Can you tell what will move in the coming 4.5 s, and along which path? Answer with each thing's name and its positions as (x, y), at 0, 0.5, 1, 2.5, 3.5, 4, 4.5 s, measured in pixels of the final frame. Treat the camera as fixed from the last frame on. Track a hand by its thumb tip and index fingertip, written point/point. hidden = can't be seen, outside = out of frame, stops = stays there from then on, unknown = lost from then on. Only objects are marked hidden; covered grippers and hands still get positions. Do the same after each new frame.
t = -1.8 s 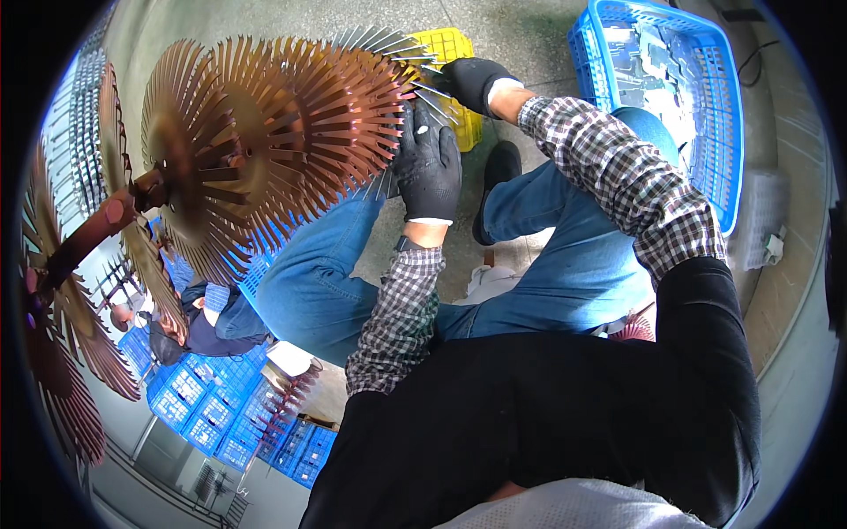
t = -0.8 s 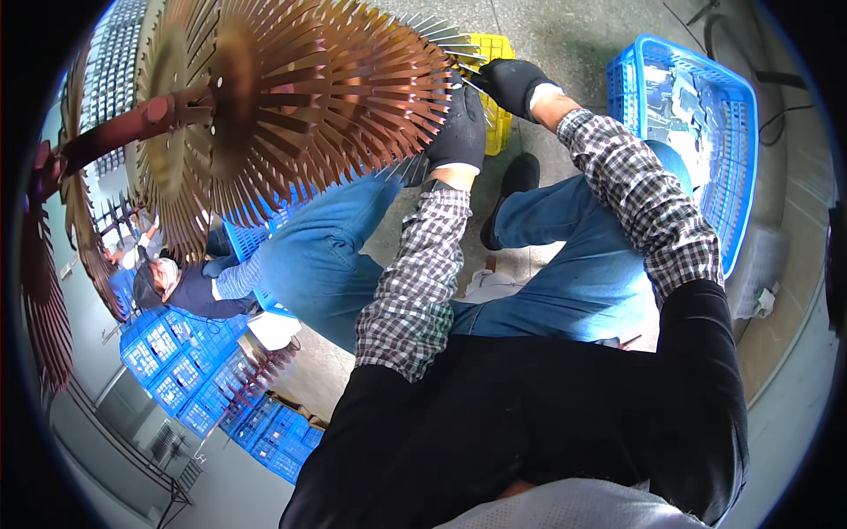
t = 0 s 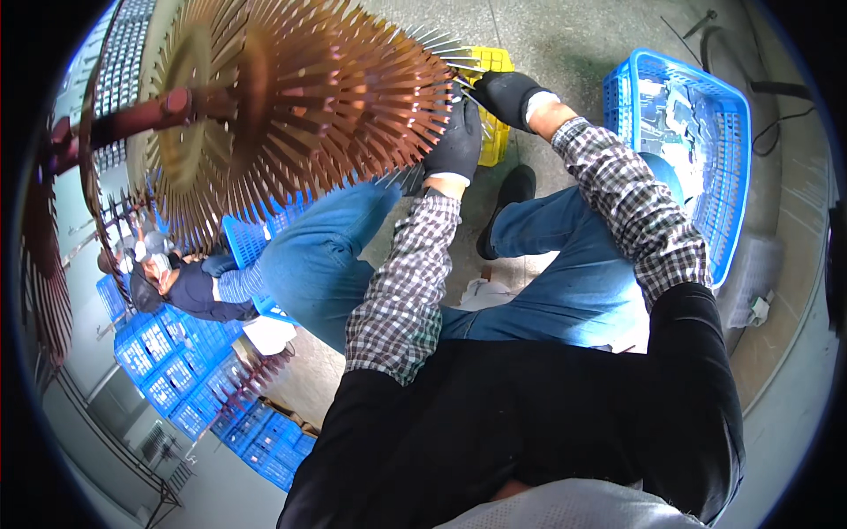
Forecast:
flat grey metal plate: (463, 87) (475, 113) hidden hidden hidden hidden hidden
flat grey metal plate: hidden hidden hidden (679, 148) (525, 106) (518, 144) (512, 99)
left hand: (473, 104)/(458, 84) (467, 112)/(453, 95) (469, 125)/(464, 102) (469, 113)/(456, 86) (506, 124)/(507, 110) (512, 124)/(510, 136) (503, 152)/(509, 149)
right hand: (480, 98)/(484, 94) (482, 110)/(486, 106) (487, 121)/(488, 118) (698, 143)/(699, 137) (545, 101)/(540, 81) (522, 160)/(529, 144) (528, 125)/(531, 127)

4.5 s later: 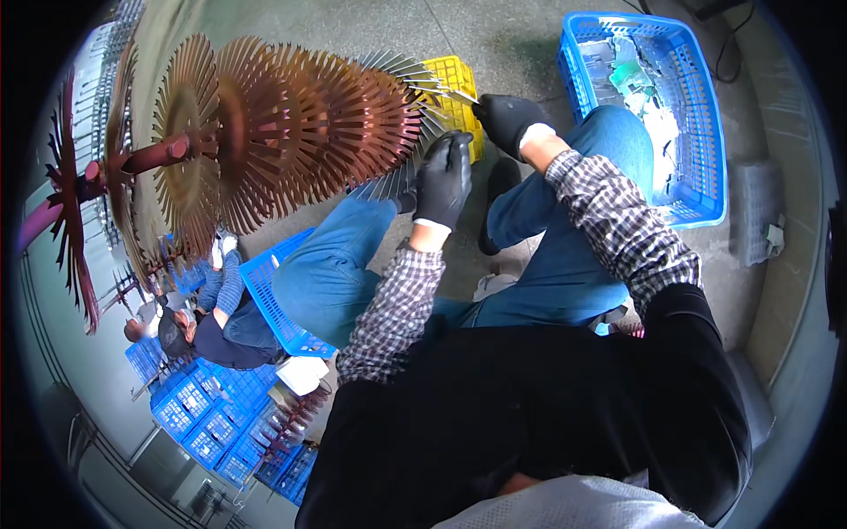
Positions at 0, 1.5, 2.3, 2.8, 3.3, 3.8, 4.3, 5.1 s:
flat grey metal plate: (464, 98) (441, 103) (440, 101) (436, 101) (435, 102) (431, 105) (436, 106) (436, 97)
left hand: (462, 144)/(470, 141) (432, 168)/(440, 161) (435, 165)/(437, 157) (434, 166)/(437, 157) (439, 162)/(429, 146) (452, 150)/(426, 129) (456, 134)/(426, 115) (430, 105)/(420, 102)
right hand: (484, 116)/(490, 118) (460, 112)/(470, 114) (453, 111)/(465, 111) (452, 112)/(464, 110) (449, 112)/(460, 108) (446, 109)/(454, 105) (448, 110)/(458, 107) (451, 106)/(461, 102)

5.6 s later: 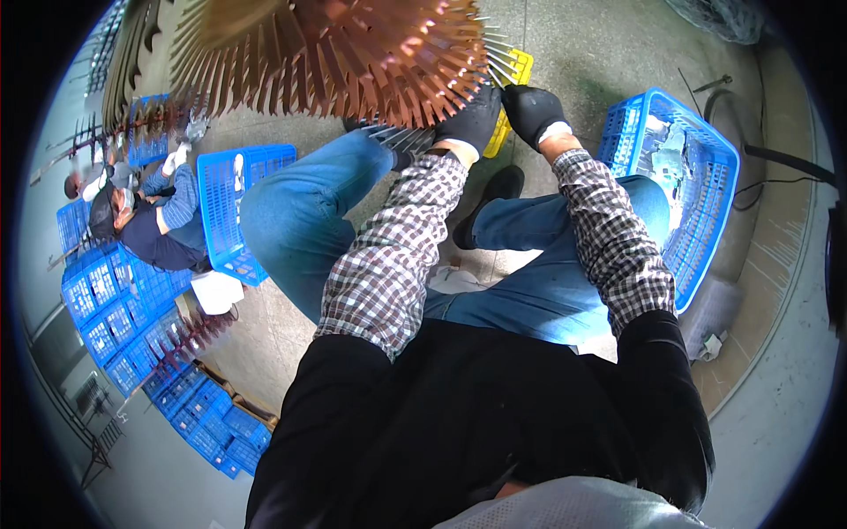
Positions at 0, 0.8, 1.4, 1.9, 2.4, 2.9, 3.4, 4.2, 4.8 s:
flat grey metal plate: hidden hidden hidden (687, 252) (610, 233) (555, 219) (574, 190) (574, 195) (597, 186)
left hand: (495, 94)/(487, 80) (510, 183)/(511, 152) (490, 194)/(490, 170) (487, 179)/(492, 161) (555, 217)/(573, 211) (504, 197)/(512, 193) (519, 257)/(524, 226) (504, 164)/(506, 127) (553, 182)/(539, 162)
right hand: (506, 100)/(513, 100) (653, 182)/(678, 174) (625, 235)/(629, 234) (708, 247)/(695, 245) (666, 250)/(643, 240) (579, 221)/(565, 226) (591, 208)/(575, 210) (601, 209)/(572, 217) (617, 204)/(586, 206)

